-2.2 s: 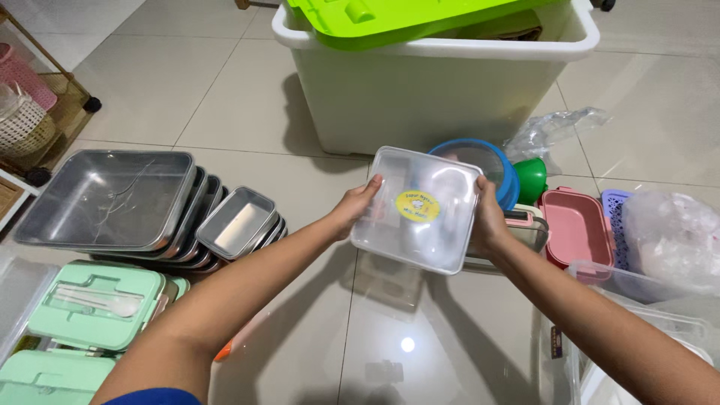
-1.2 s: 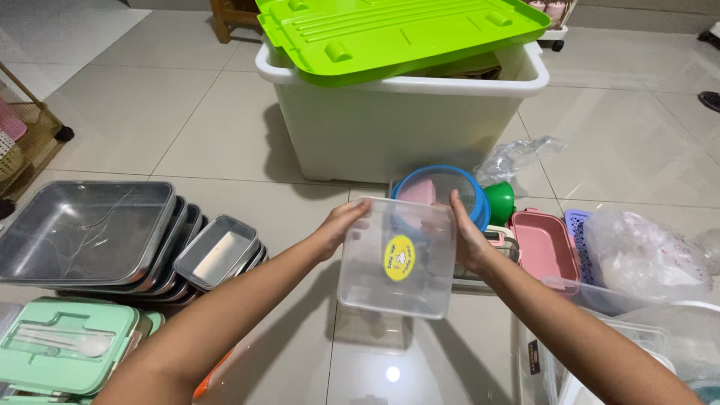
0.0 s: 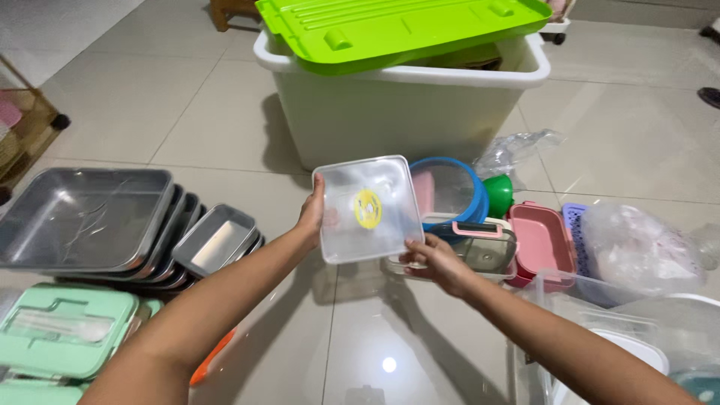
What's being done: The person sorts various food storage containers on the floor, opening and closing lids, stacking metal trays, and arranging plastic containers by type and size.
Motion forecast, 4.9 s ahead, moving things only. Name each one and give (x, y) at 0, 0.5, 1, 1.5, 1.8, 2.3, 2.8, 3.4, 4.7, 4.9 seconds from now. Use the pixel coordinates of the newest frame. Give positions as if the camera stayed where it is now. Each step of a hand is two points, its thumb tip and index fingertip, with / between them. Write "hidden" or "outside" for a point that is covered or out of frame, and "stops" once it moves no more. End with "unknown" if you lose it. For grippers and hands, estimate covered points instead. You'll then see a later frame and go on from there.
clear square container with yellow sticker: (367, 209) (347, 222) (311, 281) (296, 279) (295, 278) (303, 276) stops
smoky lunch box lid with pink clips: (470, 246) (470, 246) (470, 246) (470, 246) (469, 255) (490, 220) (489, 248) (447, 270) (428, 321) (430, 322)
pink lunch box base: (542, 242) (542, 242) (542, 242) (542, 242) (542, 242) (542, 242) (542, 242) (544, 253) (510, 211) (471, 226)
left hand: (317, 175)/(339, 194) (325, 202)/(308, 184) (306, 315)/(316, 268) (304, 307)/(303, 266) (316, 285)/(313, 258) (420, 241)/(413, 253) (432, 246)/(438, 239) (394, 267)/(407, 248) (406, 284)/(399, 294) (398, 238)/(404, 252)
right hand: (404, 238)/(403, 237) (391, 235)/(388, 242) (356, 254)/(351, 259) (413, 204)/(413, 197) (497, 212)/(513, 213) (531, 200)/(526, 222) (563, 227)/(565, 233) (560, 281)/(572, 281) (554, 225)/(556, 222) (514, 232)/(515, 229)

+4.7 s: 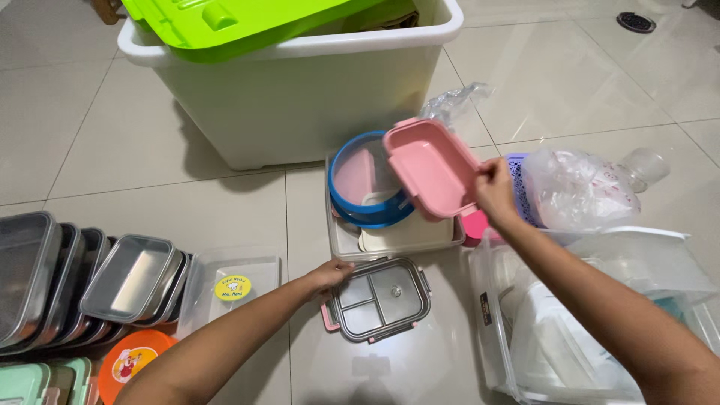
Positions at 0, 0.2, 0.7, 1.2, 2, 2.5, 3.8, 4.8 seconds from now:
pink lunch box base: (434, 169) (397, 193) (333, 229) (328, 237) (307, 229) (298, 231) (366, 218) (381, 242)
pink divided insert tray: (353, 177) (353, 177) (353, 177) (353, 177) (353, 177) (348, 171) (374, 215) (382, 236)
round blue sieve: (371, 178) (371, 178) (379, 175) (438, 145) (476, 180) stops
left hand: (355, 265)/(353, 275) (331, 222)/(345, 233) (301, 214)/(298, 216) (286, 210)/(293, 225) (257, 202)/(275, 208) (239, 205)/(273, 212) (316, 196)/(344, 204) (358, 221)/(350, 218)
right hand: (482, 171)/(483, 167) (444, 187)/(446, 184) (402, 184)/(429, 189) (480, 159)/(478, 164) (433, 174)/(436, 164) (355, 190)/(373, 175) (370, 275)/(372, 260) (434, 217)/(419, 229)

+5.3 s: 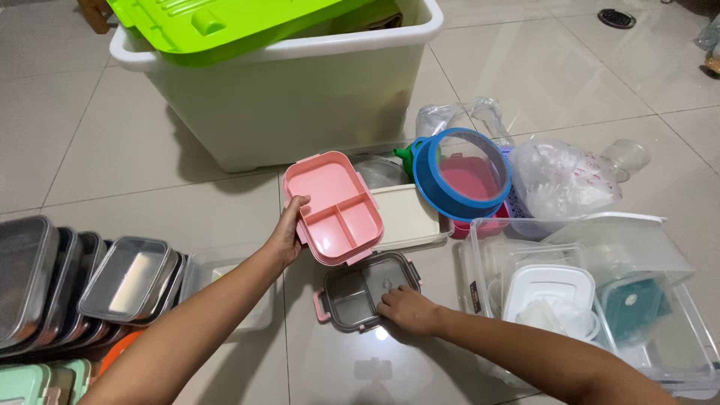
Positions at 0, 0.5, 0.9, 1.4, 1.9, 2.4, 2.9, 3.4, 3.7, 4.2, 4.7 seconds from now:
smoky lunch box lid with pink clips: (369, 291) (382, 232) (397, 209) (408, 214) (406, 212) (405, 216) (403, 212) (378, 221) (379, 223) (398, 215) (430, 216)
pink lunch box base: (333, 210) (326, 198) (385, 218) (403, 220) (403, 216) (403, 219) (401, 216) (382, 221) (382, 223) (396, 218) (427, 219)
pink divided insert tray: (333, 207) (327, 195) (388, 214) (406, 216) (406, 214) (407, 217) (406, 213) (383, 221) (384, 223) (402, 216) (433, 217)
left hand: (305, 198)/(305, 204) (302, 192)/(306, 189) (351, 198)/(368, 192) (359, 190)/(379, 187) (383, 213)/(356, 178) (378, 216)/(371, 187) (374, 208)/(375, 185) (342, 184)/(370, 191) (344, 186)/(369, 197) (345, 185)/(371, 192) (365, 193)/(371, 190)
right hand: (386, 320)/(385, 311) (421, 210)/(418, 207) (446, 187)/(437, 201) (448, 198)/(443, 204) (456, 192)/(449, 198) (433, 208)/(439, 185) (434, 208)/(439, 184) (389, 239)/(431, 181) (395, 235)/(441, 174) (432, 211)/(444, 167) (469, 210)/(455, 182)

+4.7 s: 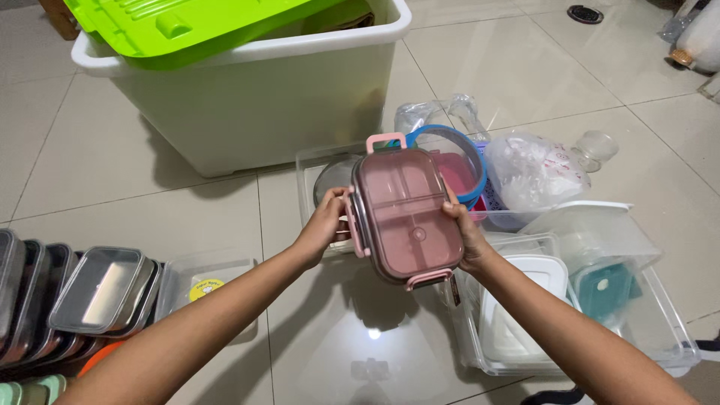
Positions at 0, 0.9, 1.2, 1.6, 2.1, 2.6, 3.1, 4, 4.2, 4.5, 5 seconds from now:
smoky lunch box lid with pink clips: (407, 214) (382, 219) (389, 249) (390, 261) (357, 191) (361, 196) (362, 196) (387, 204) (388, 207) stops
pink lunch box base: (406, 217) (382, 221) (389, 245) (390, 250) (358, 201) (362, 204) (365, 211) (388, 232) (390, 237) stops
pink divided insert tray: (407, 215) (382, 220) (389, 249) (390, 260) (357, 193) (361, 199) (362, 198) hidden hidden hidden hidden
left hand: (343, 193)/(351, 190) (362, 223)/(328, 164) (376, 259)/(356, 181) (374, 273)/(366, 192) (330, 186)/(321, 190) (336, 190)/(308, 189) (342, 195)/(357, 209) (378, 256)/(365, 183) (379, 277)/(372, 194) (377, 274)/(372, 196) (371, 269)/(372, 198)
right hand: (445, 207)/(433, 179) (442, 179)/(410, 180) (438, 183)/(408, 188) (425, 200)/(414, 204) (407, 210)/(413, 192) (400, 236)/(395, 203) (405, 224)/(402, 194) (403, 258)/(408, 189) (406, 264)/(408, 192) (402, 266)/(404, 198) (407, 266)/(399, 227)

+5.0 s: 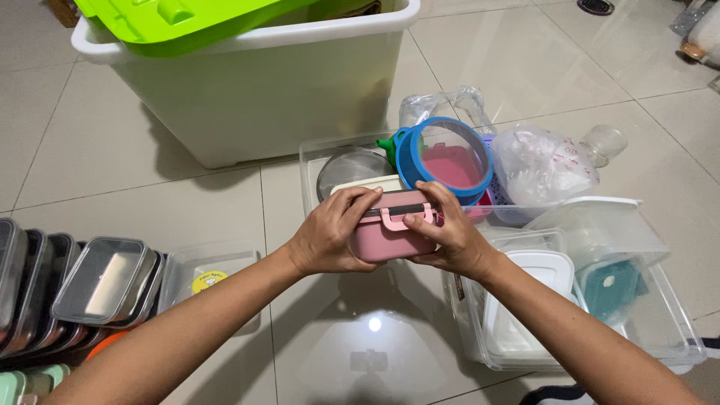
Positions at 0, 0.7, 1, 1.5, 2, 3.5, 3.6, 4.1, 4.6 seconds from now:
smoky lunch box lid with pink clips: (393, 205) (380, 206) (382, 188) (430, 207) (426, 225) (476, 240) (497, 237) (611, 218) (501, 255)
pink lunch box base: (393, 233) (381, 225) (383, 196) (429, 210) (426, 228) (450, 250) (449, 251) (453, 250) (460, 244)
pink divided insert tray: hidden (380, 208) (382, 190) (429, 208) (426, 226) (450, 248) (449, 249) (453, 247) (461, 242)
left hand: (374, 261)/(377, 189) (322, 187)/(346, 212) (346, 179)/(364, 183) (398, 212)/(382, 200) (413, 240)/(385, 207) (410, 231)/(421, 229) (411, 233)/(420, 230) (424, 247)/(422, 229) (421, 228)/(423, 222)
right hand: (409, 259)/(404, 219) (397, 258)/(393, 248) (419, 232)/(440, 181) (467, 203)/(459, 175) (473, 204)/(455, 187) (500, 167)/(492, 170) (527, 161)/(520, 166) (615, 181)/(597, 181) (501, 178)/(496, 185)

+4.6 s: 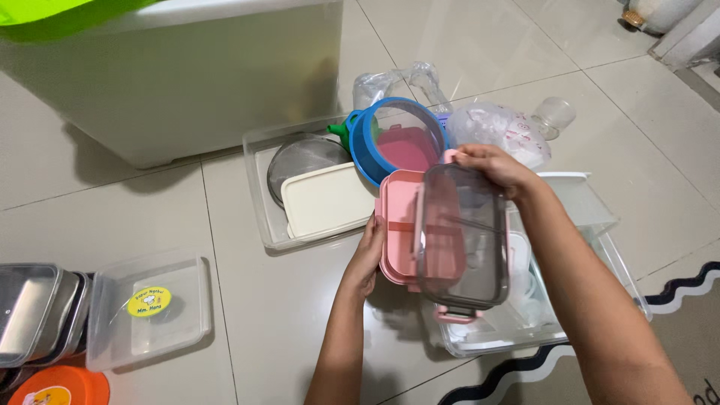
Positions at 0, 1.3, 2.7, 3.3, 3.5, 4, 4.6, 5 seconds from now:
smoky lunch box lid with pink clips: (461, 236) (426, 220) (397, 204) (389, 202) (374, 202) (377, 199) (380, 192) (377, 201)
pink lunch box base: (420, 228) (421, 223) (397, 208) (389, 207) (374, 207) (377, 204) (381, 196) (377, 205)
pink divided insert tray: (421, 226) (422, 221) (397, 206) (389, 205) (374, 204) (377, 201) (381, 194) (377, 202)
left hand: (378, 216)/(382, 208) (365, 221)/(383, 218) (348, 214)/(356, 196) (365, 233)/(347, 201) (346, 233)/(338, 203) (354, 235)/(339, 206) (314, 213)/(328, 195) (355, 210)/(329, 183)
right hand: (457, 156)/(453, 164) (401, 153)/(411, 160) (438, 172)/(440, 163) (437, 188)/(422, 175) (428, 186)/(421, 162) (414, 213)/(423, 160) (417, 206)/(413, 167) (411, 216)/(413, 173)

